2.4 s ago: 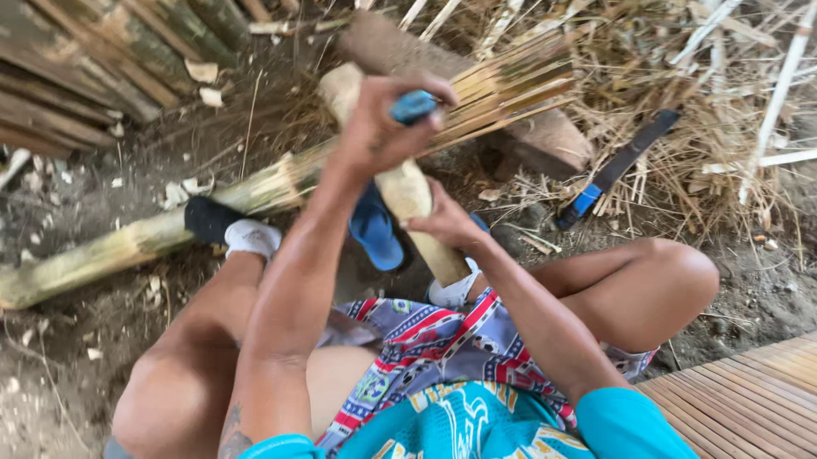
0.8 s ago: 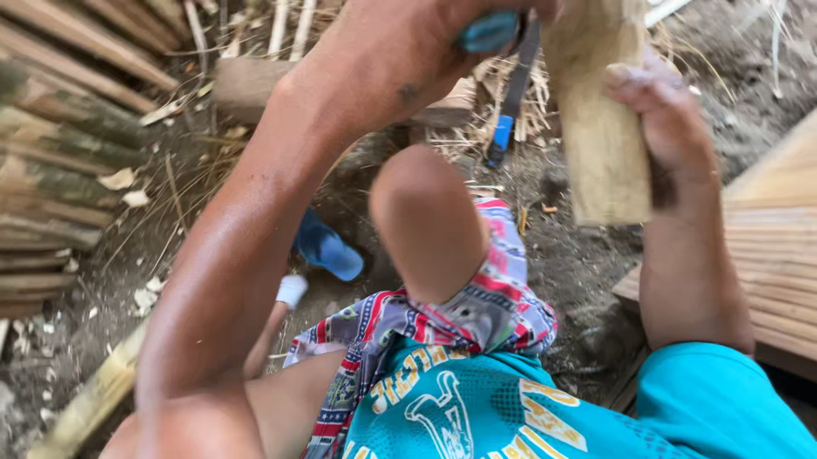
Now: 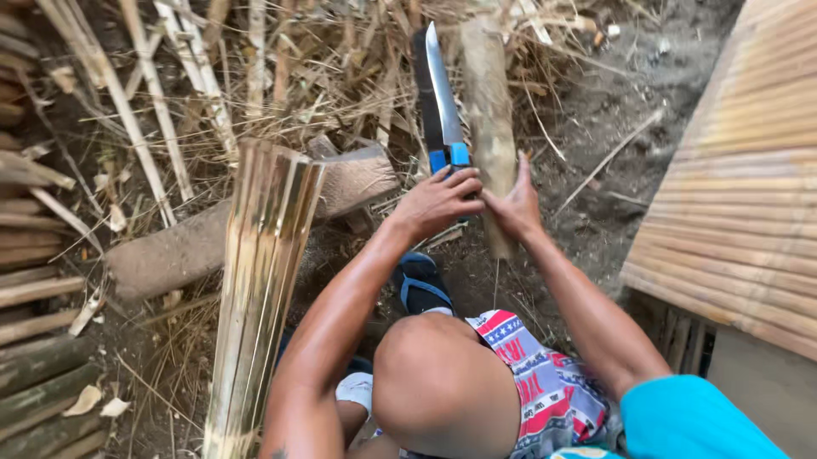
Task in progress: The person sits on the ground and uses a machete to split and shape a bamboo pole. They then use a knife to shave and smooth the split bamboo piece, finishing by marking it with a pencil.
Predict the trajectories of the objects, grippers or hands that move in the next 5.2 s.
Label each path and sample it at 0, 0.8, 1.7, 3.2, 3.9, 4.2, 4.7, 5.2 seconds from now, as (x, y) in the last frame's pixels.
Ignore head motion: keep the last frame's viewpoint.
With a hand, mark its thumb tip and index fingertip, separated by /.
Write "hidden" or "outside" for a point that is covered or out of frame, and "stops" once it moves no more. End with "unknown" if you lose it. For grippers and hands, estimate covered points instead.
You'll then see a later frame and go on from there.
long split bamboo pole: (236, 414) (236, 414) (236, 414) (236, 414) outside outside outside outside
shiny knife with blue handle: (446, 105) (423, 160) stops
thick wooden club: (490, 128) (452, 163) stops
short yellow pencil: hidden (465, 247) (500, 153) outside (220, 331) (227, 321) (240, 290) (239, 294)
left hand: (458, 211)/(480, 204) (433, 228)/(438, 217) (387, 229)/(384, 215) outside (251, 347)/(230, 306) (246, 316)/(204, 290) (265, 339)/(207, 302) (270, 340)/(213, 306)
right hand: (480, 194)/(521, 152) (473, 244)/(476, 241) (503, 162)/(504, 156) outside (212, 335)/(209, 327) (220, 321)/(213, 317) (240, 287)/(232, 287) (238, 292)/(235, 294)

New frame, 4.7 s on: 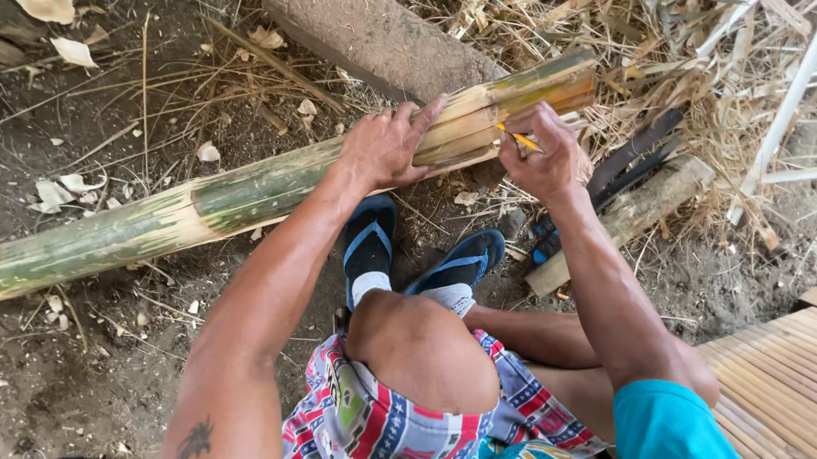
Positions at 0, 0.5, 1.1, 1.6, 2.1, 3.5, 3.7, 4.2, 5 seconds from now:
short yellow pencil: (518, 138) (515, 140) (526, 134) (515, 161) (523, 160) (513, 160) (511, 161) (521, 166) (521, 171)
left hand: (429, 173)/(442, 94) (430, 178)/(441, 103) (425, 183)/(441, 104) (422, 187)/(439, 110) (422, 187)/(438, 107) (447, 183)/(439, 107) stops
right hand: (507, 130)/(515, 127) (500, 132)/(511, 135) (511, 126)/(515, 124) (499, 149)/(509, 149) (510, 146)/(516, 149) (498, 145)/(506, 148) (498, 146)/(506, 149) (503, 156)/(511, 158) (506, 159)/(514, 161)

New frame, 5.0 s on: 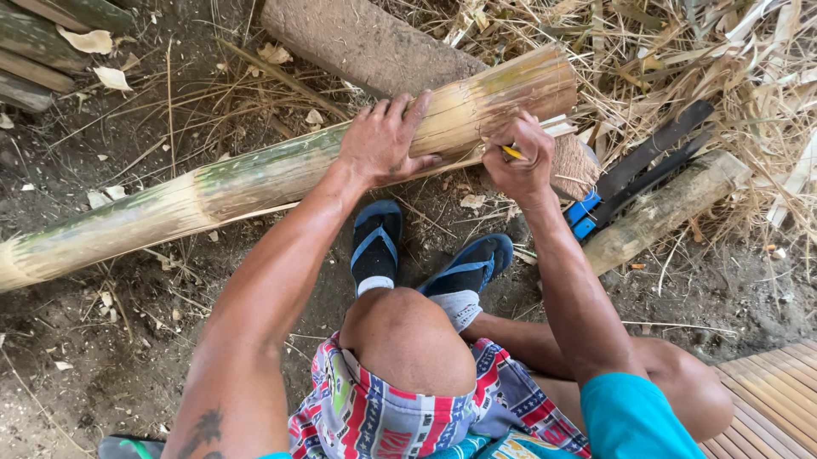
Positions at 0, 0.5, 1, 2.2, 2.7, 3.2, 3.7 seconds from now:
long split bamboo pole: (207, 196) (207, 198) (209, 198) (205, 188) (216, 173) stops
short yellow pencil: (509, 150) (524, 155) (508, 162) (508, 173) (513, 156) (513, 156) (500, 150)
left hand: (438, 167)/(425, 91) (440, 199)/(442, 110) (445, 195)/(441, 111) (438, 184)/(440, 96) (443, 170)/(449, 90) (447, 173)/(451, 90) (436, 169)/(443, 80)
right hand: (495, 139)/(501, 140) (508, 145)/(519, 143) (497, 152)/(503, 158) (496, 159)/(505, 164) (499, 147)/(509, 147) (496, 146)/(505, 149) (490, 143)/(498, 143)

